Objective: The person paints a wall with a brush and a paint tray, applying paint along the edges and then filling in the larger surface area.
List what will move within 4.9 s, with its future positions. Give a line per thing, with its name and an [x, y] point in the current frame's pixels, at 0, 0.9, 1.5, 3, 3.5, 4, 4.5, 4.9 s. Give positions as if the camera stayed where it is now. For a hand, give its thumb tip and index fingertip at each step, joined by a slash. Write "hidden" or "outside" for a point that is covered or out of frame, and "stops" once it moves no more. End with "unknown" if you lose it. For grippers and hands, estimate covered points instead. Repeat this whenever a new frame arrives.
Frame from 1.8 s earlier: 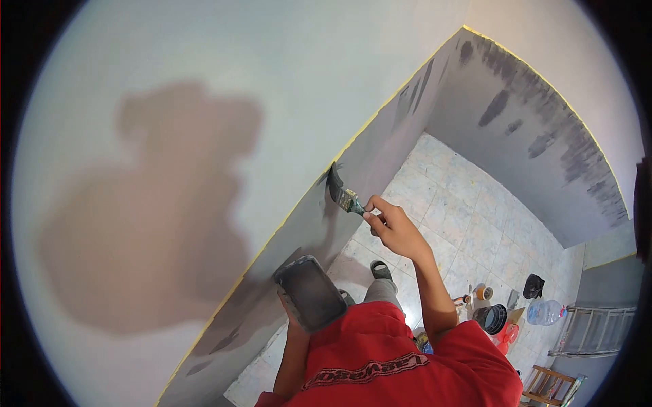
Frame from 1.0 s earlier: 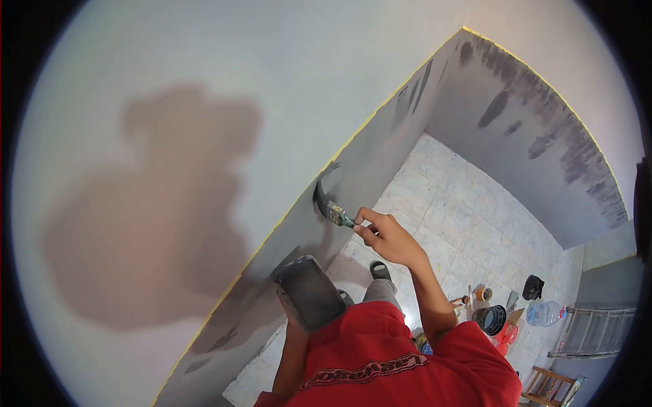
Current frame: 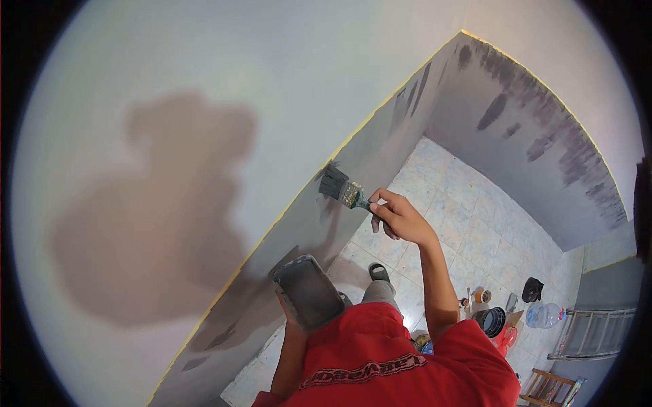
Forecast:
green-handled paintbrush: [350, 193] [330, 225] [382, 161] [399, 178] [392, 150] [388, 152] [387, 156] [384, 164]
dark rectangular paint tray: [309, 292] [308, 290] [306, 291] [346, 281] [371, 274] [373, 262] [367, 268] [376, 262]
left hand: [283, 284]/[301, 268] [281, 280]/[299, 267] [280, 282]/[295, 269] [329, 269]/[342, 256] [361, 263]/[368, 245] [365, 250]/[371, 234] [360, 252]/[369, 238] [370, 249]/[374, 235]
right hand: [373, 204]/[373, 211] [354, 231]/[353, 226] [390, 177]/[391, 178] [410, 191]/[407, 192] [399, 155]/[397, 166] [395, 157]/[394, 171] [395, 161]/[394, 174] [392, 169]/[391, 180]

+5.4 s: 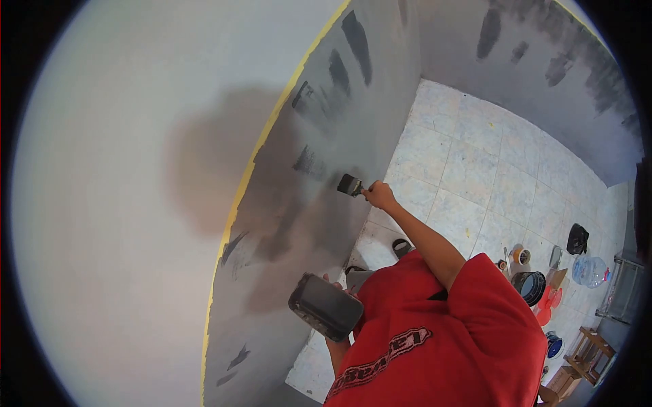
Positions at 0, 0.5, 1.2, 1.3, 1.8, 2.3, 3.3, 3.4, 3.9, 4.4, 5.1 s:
green-handled paintbrush: [358, 188] [333, 176] [315, 149] [321, 158] [325, 170] [331, 176] [341, 183] [344, 186] [364, 200] [359, 192] [354, 189]
right hand: [359, 189]/[367, 197] [341, 181]/[349, 184] [329, 158]/[341, 177] [333, 165]/[342, 182] [333, 176]/[345, 189] [338, 181]/[345, 191] [347, 187]/[354, 197] [349, 188]/[356, 198] [367, 201]/[374, 208] [363, 195]/[372, 203] [355, 191]/[359, 197]

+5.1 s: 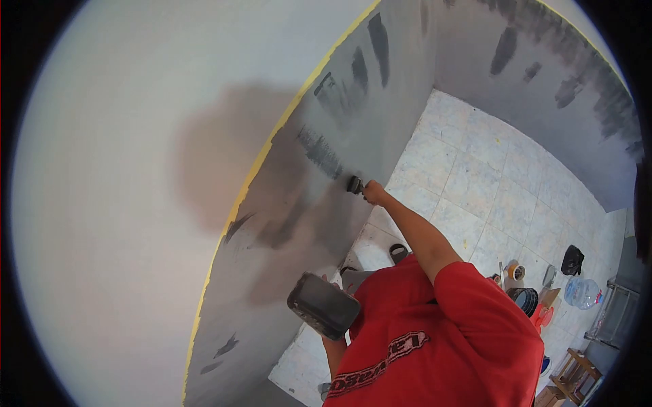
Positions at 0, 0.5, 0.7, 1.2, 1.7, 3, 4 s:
green-handled paintbrush: [360, 187] [355, 186] [353, 181] [344, 163] [340, 130] [322, 156] [352, 124]
right hand: [361, 188]/[364, 195] [356, 189]/[359, 195] [354, 186]/[360, 188] [347, 165]/[355, 171] [349, 134]/[362, 147] [336, 155]/[349, 162] [349, 134]/[343, 145]

